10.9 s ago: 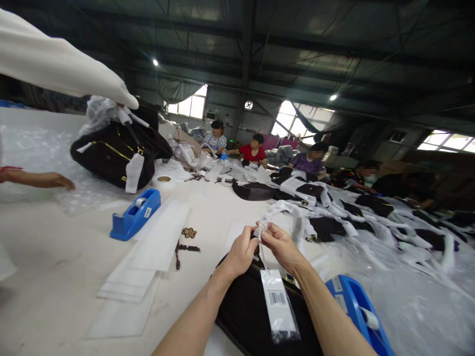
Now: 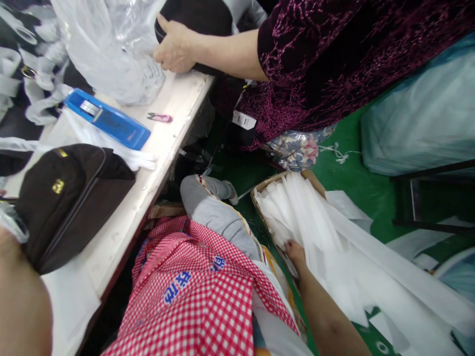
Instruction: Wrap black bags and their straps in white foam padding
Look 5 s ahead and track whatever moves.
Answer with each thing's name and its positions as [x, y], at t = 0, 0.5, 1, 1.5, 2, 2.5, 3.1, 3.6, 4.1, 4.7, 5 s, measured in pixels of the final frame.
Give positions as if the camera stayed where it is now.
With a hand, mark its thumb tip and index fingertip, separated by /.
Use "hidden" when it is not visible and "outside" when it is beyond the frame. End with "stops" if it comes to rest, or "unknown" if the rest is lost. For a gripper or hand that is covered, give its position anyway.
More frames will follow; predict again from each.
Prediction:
black bag with wrapped strap and tag: hidden hidden [73, 216] [38, 238] [42, 239] [47, 239] [45, 240] [50, 235] [47, 232] [23, 247] [20, 249]
white foam strip: hidden [251, 209] [136, 208] outside outside outside outside outside outside outside outside
right hand: [281, 240]/[281, 240] [255, 215]/[260, 210] unknown

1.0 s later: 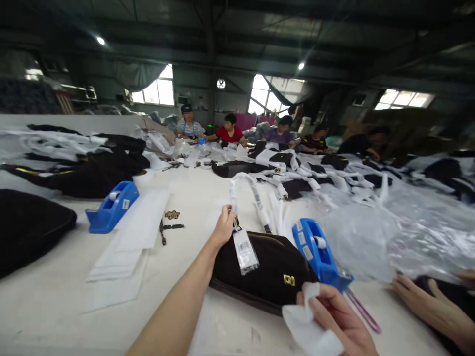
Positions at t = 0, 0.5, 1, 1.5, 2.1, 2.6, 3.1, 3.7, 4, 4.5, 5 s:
black bag with wrapped strap and tag: [263, 272] [246, 259] [244, 261] [246, 266] [248, 267] [247, 263] [249, 260] [246, 261] [244, 261] [244, 258] [238, 256]
white foam strip: [292, 333] [243, 204] [239, 213] [232, 211] [233, 209] [231, 207] [234, 208] [228, 206] [226, 205] [236, 204] [227, 205]
left hand: [235, 210]/[235, 210] [232, 213]/[230, 201] [232, 213]/[233, 208] [233, 212]/[231, 207] [232, 210]/[234, 210] [230, 211]/[220, 209] [234, 215]/[226, 210] [229, 211]/[224, 209] [227, 205]/[227, 207] stops

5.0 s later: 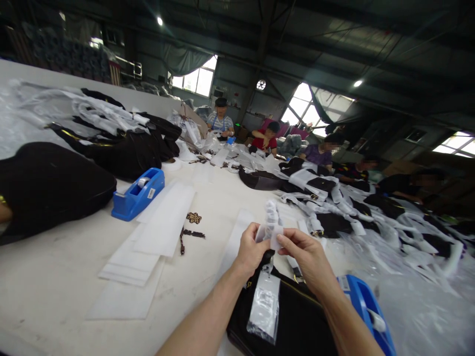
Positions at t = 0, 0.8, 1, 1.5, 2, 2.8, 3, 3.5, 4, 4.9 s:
black bag with wrapped strap and tag: [282, 316] [279, 319] [278, 319] [281, 320] [281, 327] [277, 325] [274, 323] [276, 324] [276, 328] [279, 328]
white foam strip: [271, 236] [271, 244] [275, 244] [273, 246] [277, 246] [271, 247] [271, 247] [272, 241] [274, 250] [271, 244]
left hand: [276, 241]/[266, 234] [269, 236]/[272, 241] [279, 251]/[280, 243] [275, 243]/[262, 243] [269, 246]/[265, 244] [270, 247]/[266, 242] [271, 251]/[267, 243] [266, 244]/[264, 245] [271, 239]/[267, 246] [274, 235]/[275, 246]
right hand: [278, 237]/[278, 239] [272, 237]/[277, 241] [274, 238]/[275, 236] [277, 244]/[279, 243] [273, 246]/[276, 249] [270, 243]/[272, 244] [271, 243]/[273, 243] [273, 239]/[277, 243] [274, 242]/[278, 243] [271, 243]/[284, 240]

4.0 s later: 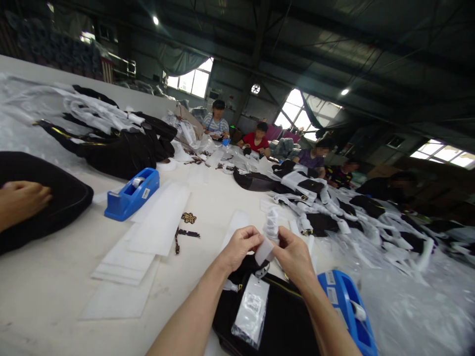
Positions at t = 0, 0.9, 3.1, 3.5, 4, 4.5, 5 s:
black bag with wrapped strap and tag: [267, 318] [270, 318] [288, 331] [276, 320] [281, 324] [281, 329] [278, 327]
piece of clear tape: hidden hidden [336, 298] [269, 243] hidden hidden hidden
left hand: [263, 236]/[260, 243] [266, 232]/[267, 242] [270, 244]/[265, 243] [269, 248]/[266, 247] [270, 241]/[265, 249] [269, 239]/[273, 245] [268, 235]/[271, 240]
right hand: [266, 239]/[270, 240] [263, 239]/[275, 237] [343, 306]/[345, 322] [269, 246]/[274, 256] [271, 246]/[277, 257] [275, 249]/[279, 245] [274, 244]/[278, 244]

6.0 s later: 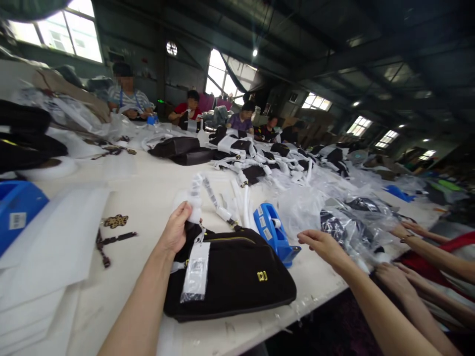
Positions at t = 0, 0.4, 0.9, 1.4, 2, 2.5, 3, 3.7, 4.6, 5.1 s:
white foam strip: [194, 211] [199, 213] [197, 211] [210, 211] [213, 214] [209, 213] [213, 212] [211, 213] [188, 196] hidden
piece of clear tape: hidden hidden [297, 254] [275, 231] [202, 210] [199, 214] hidden hidden hidden hidden
left hand: [195, 204]/[197, 206] [201, 208]/[199, 207] [201, 214]/[201, 208] [199, 214]/[199, 213] [198, 209]/[201, 210] [194, 206]/[197, 214] [199, 207]/[205, 211] [197, 206]/[197, 194] unknown
right hand: [298, 236]/[299, 241] [288, 234]/[290, 242] [301, 254]/[306, 264] [267, 234]/[268, 239] [204, 210]/[209, 216] [200, 215]/[205, 214] [202, 211]/[205, 206] [197, 209]/[193, 206] unknown

